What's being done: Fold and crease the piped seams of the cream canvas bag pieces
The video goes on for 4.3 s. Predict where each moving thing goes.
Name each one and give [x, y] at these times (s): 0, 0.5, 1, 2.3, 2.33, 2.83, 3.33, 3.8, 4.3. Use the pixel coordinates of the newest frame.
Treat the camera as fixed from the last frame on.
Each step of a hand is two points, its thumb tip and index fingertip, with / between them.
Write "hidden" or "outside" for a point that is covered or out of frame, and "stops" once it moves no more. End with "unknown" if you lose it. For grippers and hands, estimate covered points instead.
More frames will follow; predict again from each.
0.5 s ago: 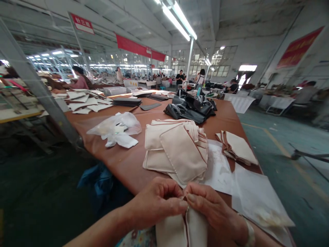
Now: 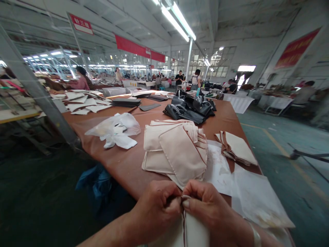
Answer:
cream canvas bag piece with brown trim: [186, 232] [178, 229] [182, 238] [190, 238] [190, 238] [191, 238] [189, 239] [189, 220] [211, 156]
left hand: [177, 202]/[175, 210] [176, 177]/[181, 207] [188, 207]/[176, 218] [197, 221]/[184, 224] [196, 222]/[184, 224] [198, 240]/[181, 223] [198, 218]/[184, 227] [187, 185]/[181, 201] [159, 167]/[152, 159]
right hand: [182, 204]/[187, 206] [185, 204]/[187, 208] [195, 216]/[191, 217] [197, 223]/[199, 219] [197, 222]/[199, 219] [198, 214]/[202, 218] [198, 217]/[198, 219] [212, 196]/[195, 167] [243, 139]/[233, 135]

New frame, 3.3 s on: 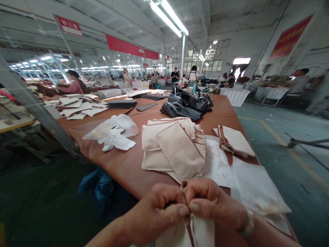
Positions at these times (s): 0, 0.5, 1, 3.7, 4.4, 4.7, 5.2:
cream canvas bag piece with brown trim: [187, 233] [186, 215] [206, 152] [239, 141] stops
cream canvas bag piece with brown trim: [180, 150] [180, 150] [180, 150] [162, 195] [180, 216] [177, 215] [178, 211]
left hand: [192, 213]/[181, 223] [181, 181]/[177, 198] [156, 167]/[149, 159] [146, 192]/[145, 192] [171, 203]/[171, 212] [169, 206]/[171, 209] [171, 214]/[181, 201]
right hand: [193, 212]/[195, 214] [205, 191]/[190, 163] [236, 133]/[227, 129] unknown

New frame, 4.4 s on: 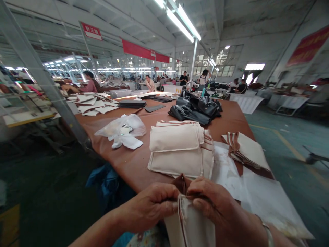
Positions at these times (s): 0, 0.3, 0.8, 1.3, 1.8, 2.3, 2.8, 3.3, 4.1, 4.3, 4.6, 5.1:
cream canvas bag piece with brown trim: [189, 221] [192, 217] [197, 213] [198, 215] [200, 219] [214, 228] [202, 231] [210, 235] [202, 230] [201, 230] [200, 228] [196, 230]
left hand: [184, 206]/[183, 216] [183, 208]/[185, 213] [186, 218]/[195, 206] [190, 225]/[196, 214] [190, 232]/[193, 225] outside/[192, 235] [187, 217]/[187, 215] [183, 212]/[185, 217] [201, 210]/[191, 217] [201, 208]/[192, 215] [198, 203]/[189, 210] [196, 215]/[192, 219]
right hand: [196, 203]/[191, 201] [196, 202]/[192, 203] [205, 201]/[198, 189] [208, 215]/[199, 195] [204, 207]/[197, 207] [200, 202]/[201, 208] [200, 210]/[198, 215] [196, 210]/[194, 216] [200, 216]/[199, 215] [198, 225]/[198, 210] [194, 208]/[197, 212] [199, 212]/[194, 213]

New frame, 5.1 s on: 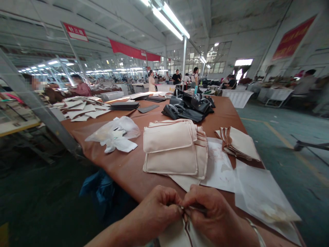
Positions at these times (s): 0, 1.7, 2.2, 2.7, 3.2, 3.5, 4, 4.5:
cream canvas bag piece with brown trim: [184, 232] [191, 232] [189, 213] [188, 197] [184, 208] [191, 224] [194, 225] [193, 229]
left hand: [185, 215]/[182, 220] [189, 202]/[183, 220] unknown
right hand: [191, 212]/[185, 213] [199, 215]/[201, 220] unknown

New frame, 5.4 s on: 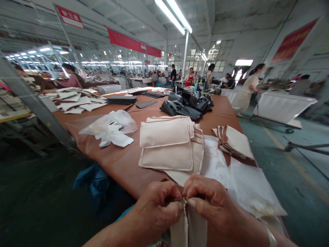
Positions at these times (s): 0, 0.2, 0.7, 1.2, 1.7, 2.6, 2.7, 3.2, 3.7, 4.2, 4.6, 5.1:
cream canvas bag piece with brown trim: [188, 226] [189, 228] [186, 223] [184, 227] [180, 221] [182, 229] [182, 229] [181, 224] [182, 231] [186, 224] [184, 227] [184, 228]
left hand: [180, 208]/[178, 210] [181, 209]/[178, 210] [182, 202]/[177, 206] [179, 204]/[174, 210] [177, 208]/[172, 211] [167, 200]/[172, 206] [167, 200]/[172, 206] [174, 201]/[176, 207] [171, 197]/[174, 204] [175, 201]/[176, 208] [174, 202]/[179, 205] [175, 199]/[177, 206]
right hand: [190, 204]/[193, 209] [189, 205]/[194, 209] [191, 198]/[187, 201] [189, 200]/[185, 206] [184, 198]/[181, 200] [180, 206]/[184, 214] [178, 206]/[185, 214] [181, 199]/[184, 211] [184, 200]/[185, 207] [184, 203]/[185, 207] [182, 201]/[187, 213] [182, 204]/[190, 214]

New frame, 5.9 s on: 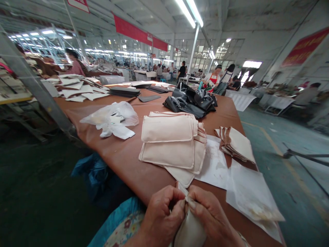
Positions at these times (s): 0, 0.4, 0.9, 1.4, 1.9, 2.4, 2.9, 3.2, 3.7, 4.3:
cream canvas bag piece with brown trim: [189, 228] [189, 229] [194, 229] [198, 235] [195, 229] [201, 228] [203, 226] [202, 229] [200, 225] [200, 230]
left hand: [181, 201]/[185, 206] [182, 200]/[184, 207] [185, 206]/[190, 212] [186, 208]/[191, 215] [192, 209]/[192, 207] [200, 213]/[194, 213] [202, 203]/[200, 213] [197, 199]/[193, 207] [199, 195]/[187, 205] [193, 206]/[193, 212]
right hand: [190, 201]/[194, 214] [193, 204]/[192, 202] [200, 205]/[195, 209] [201, 206]/[204, 215] [202, 208]/[204, 214] [207, 210]/[205, 210] [209, 198]/[210, 212] [205, 207]/[205, 208] [202, 207]/[201, 207] [200, 215]/[200, 213]

